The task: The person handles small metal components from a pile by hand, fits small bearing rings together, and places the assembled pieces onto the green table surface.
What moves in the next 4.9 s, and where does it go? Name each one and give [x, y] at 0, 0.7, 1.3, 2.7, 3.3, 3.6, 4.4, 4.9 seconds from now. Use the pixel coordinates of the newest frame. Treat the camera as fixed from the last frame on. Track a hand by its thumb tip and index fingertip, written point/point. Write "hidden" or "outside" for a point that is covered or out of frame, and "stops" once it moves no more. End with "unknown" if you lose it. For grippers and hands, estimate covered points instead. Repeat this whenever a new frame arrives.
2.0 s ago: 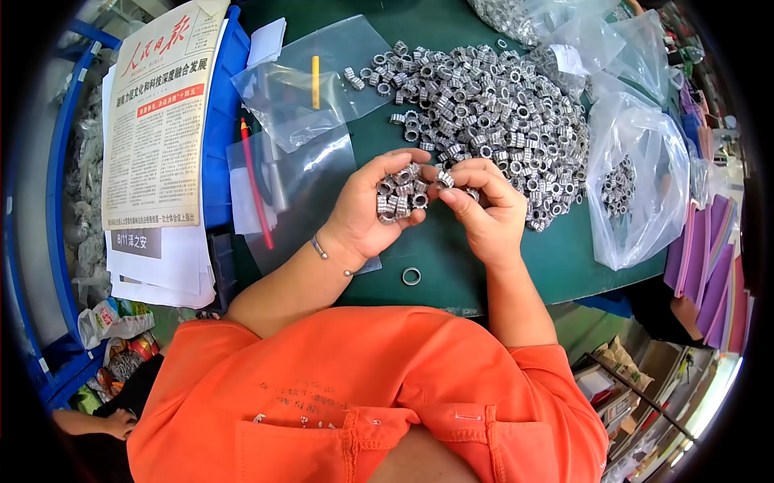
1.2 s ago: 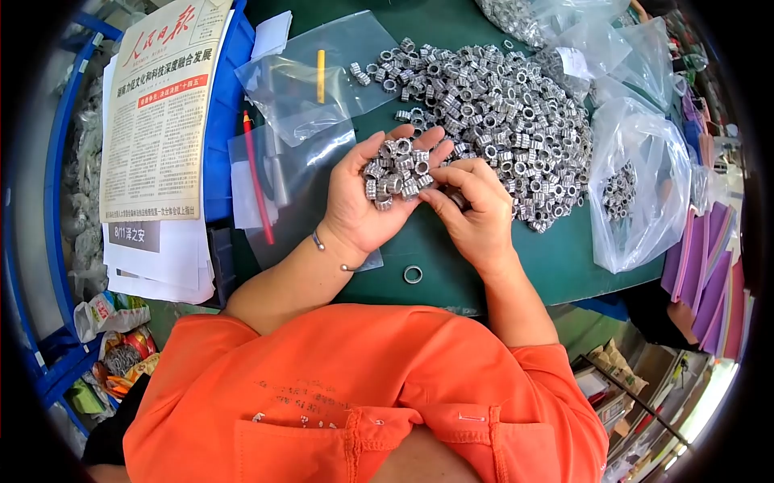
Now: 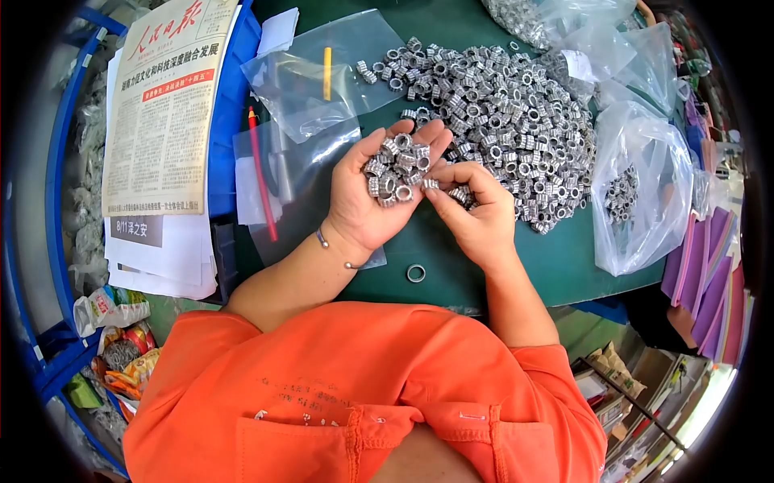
small bunch of metal bearing rings: [461, 196] [466, 200] [463, 197] [472, 211] [476, 211] [474, 221] [444, 218] [474, 228]
right hand: [431, 192]/[440, 178] [443, 194]/[447, 181] [428, 189]/[443, 166] [464, 176]/[451, 159] [486, 169]/[451, 154] [487, 180]/[460, 172] [416, 206]/[417, 187] [473, 202]/[453, 196]

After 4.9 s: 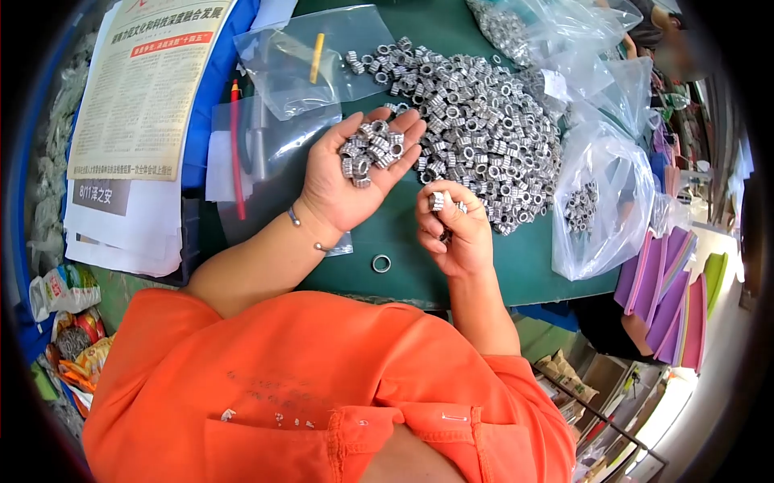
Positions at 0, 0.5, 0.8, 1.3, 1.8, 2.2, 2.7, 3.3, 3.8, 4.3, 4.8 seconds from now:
handful of metal bearing rings: [370, 151] [386, 160] [387, 162] [381, 160] [377, 156] [378, 157] [377, 158] [375, 158] [371, 155] [375, 158] [376, 159]
small bunch of metal bearing rings: [447, 220] [603, 212] hidden hidden hidden hidden hidden hidden hidden hidden hidden
small bunch of metal bearing rings: hidden hidden hidden hidden [410, 182] [446, 189] [453, 178] [452, 190] [452, 200] [457, 206] [462, 213]
left hand: [358, 117]/[383, 110] [373, 120]/[403, 117] [373, 121]/[408, 118] [368, 119]/[405, 114] [363, 116]/[394, 110] [364, 117]/[396, 112] [365, 119]/[398, 114] [367, 118]/[399, 113] [360, 115]/[392, 108] [365, 117]/[397, 111] [366, 117]/[397, 111]
right hand: [448, 194]/[429, 187] [625, 201]/[613, 196] [543, 180]/[548, 171] [393, 186]/[414, 180] [408, 193]/[434, 170] [449, 188]/[452, 162] [418, 170]/[428, 165] [461, 167]/[456, 159] [416, 194]/[428, 179] [450, 183]/[437, 159] [471, 171]/[441, 164]

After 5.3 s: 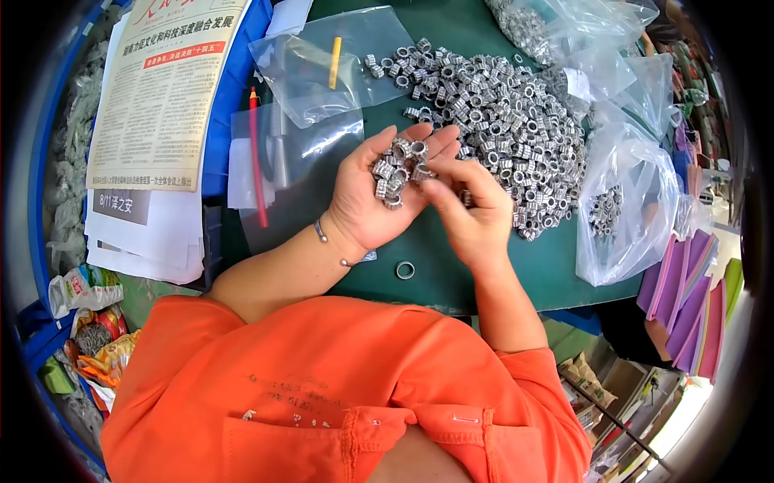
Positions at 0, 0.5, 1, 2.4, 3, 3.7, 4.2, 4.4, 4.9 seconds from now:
small bunch of metal bearing rings: [467, 198] [467, 198] [478, 209] [465, 183] [484, 212] [480, 203] [486, 202] [488, 204] [461, 193]
left hand: [390, 128]/[426, 126] [386, 124]/[419, 119] [386, 123]/[420, 118] [390, 129]/[423, 126] [403, 130]/[438, 127] stops
right hand: [430, 189]/[436, 174] [474, 167]/[462, 155] [487, 169]/[475, 179] [449, 178]/[444, 162] [478, 175]/[467, 166] [482, 170]/[468, 154] [488, 176]/[473, 160] [492, 179]/[479, 161] [433, 184]/[443, 171]

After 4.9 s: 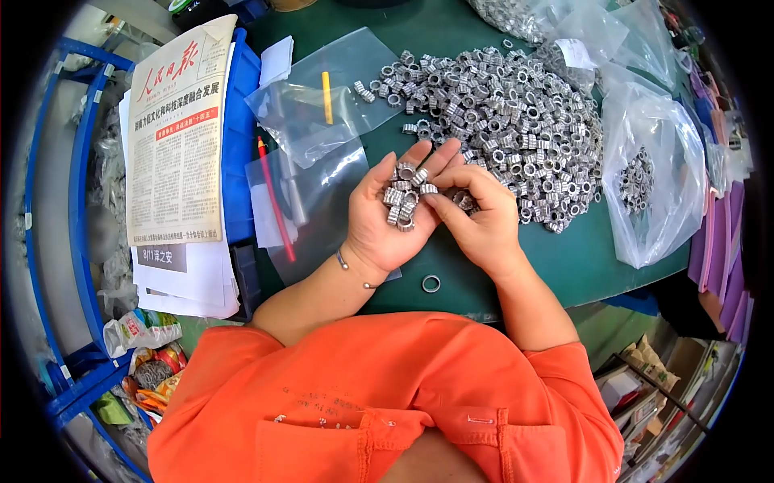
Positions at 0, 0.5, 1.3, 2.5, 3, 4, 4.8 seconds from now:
small bunch of metal bearing rings: [463, 200] [475, 208] [453, 201] [457, 208] [473, 216] [469, 206] [563, 191]
ribbed metal bearing ring: hidden hidden hidden hidden [423, 187] [429, 202] [429, 194]
right hand: [434, 196]/[440, 182] [459, 192]/[450, 178] [430, 196]/[428, 176] [436, 206]/[435, 192] [459, 194]/[448, 182] [448, 180]/[439, 166] [584, 160]/[573, 156]

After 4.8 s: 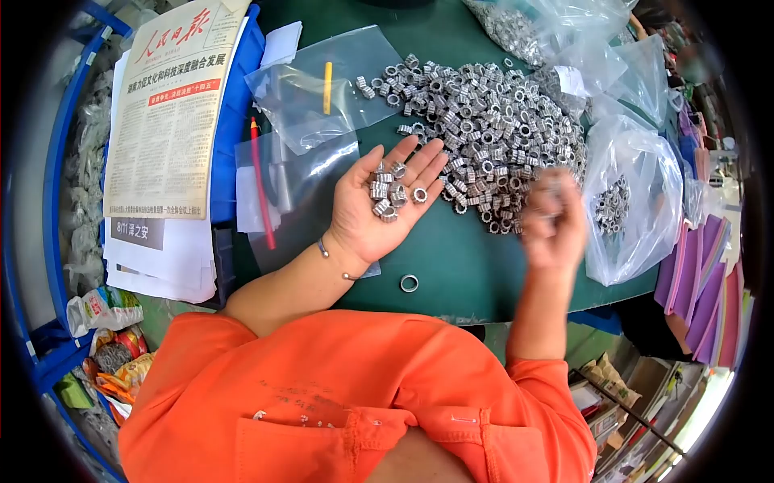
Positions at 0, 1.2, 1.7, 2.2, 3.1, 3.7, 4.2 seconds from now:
handful of metal bearing rings: [387, 191] [386, 192] [378, 184] [411, 208] [438, 231] [442, 228] [436, 224]
ribbed metal bearing ring: [420, 194] [443, 214] [416, 273] [450, 258] [474, 239] [478, 245] [473, 246]
left hand: [381, 147]/[413, 138] [374, 145]/[416, 136] [370, 144]/[394, 128] [421, 174]/[440, 172] [463, 240]/[463, 238] [458, 240]/[467, 232] [456, 231]/[461, 222]
right hand: [570, 179]/[560, 174] [436, 221]/[444, 210] [440, 209]/[440, 203] [454, 264]/[453, 254] [469, 253]/[478, 242] stops

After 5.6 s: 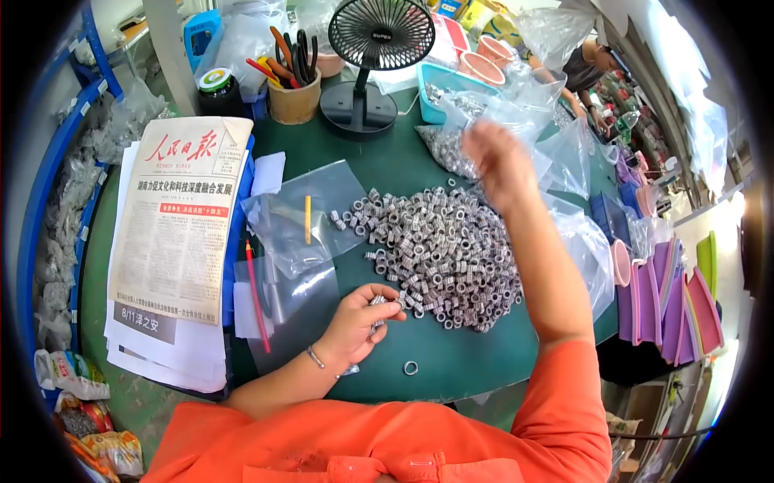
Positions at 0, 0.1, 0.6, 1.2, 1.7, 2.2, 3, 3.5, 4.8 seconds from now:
ribbed metal bearing ring: [400, 303] [400, 301] [403, 300] [412, 310] [422, 311] [428, 309] [412, 307] [434, 315] hidden
ribbed metal bearing ring: hidden hidden hidden [386, 293] [407, 298] [405, 309] [404, 297] [396, 303] [425, 300]
left hand: [392, 304]/[393, 295] [389, 302]/[392, 292] [388, 296]/[391, 290] [376, 285]/[387, 278] [396, 300]/[399, 295] [396, 302]/[404, 300] [390, 297]/[397, 293] [391, 292]/[399, 293] [397, 302]/[400, 297]
right hand: [480, 135]/[475, 132] [505, 101]/[498, 97] [401, 309]/[399, 292] [417, 316]/[430, 297] [426, 315]/[429, 298] [434, 310]/[428, 299] [419, 304]/[413, 299] [443, 304]/[430, 304] [432, 292]/[418, 292]

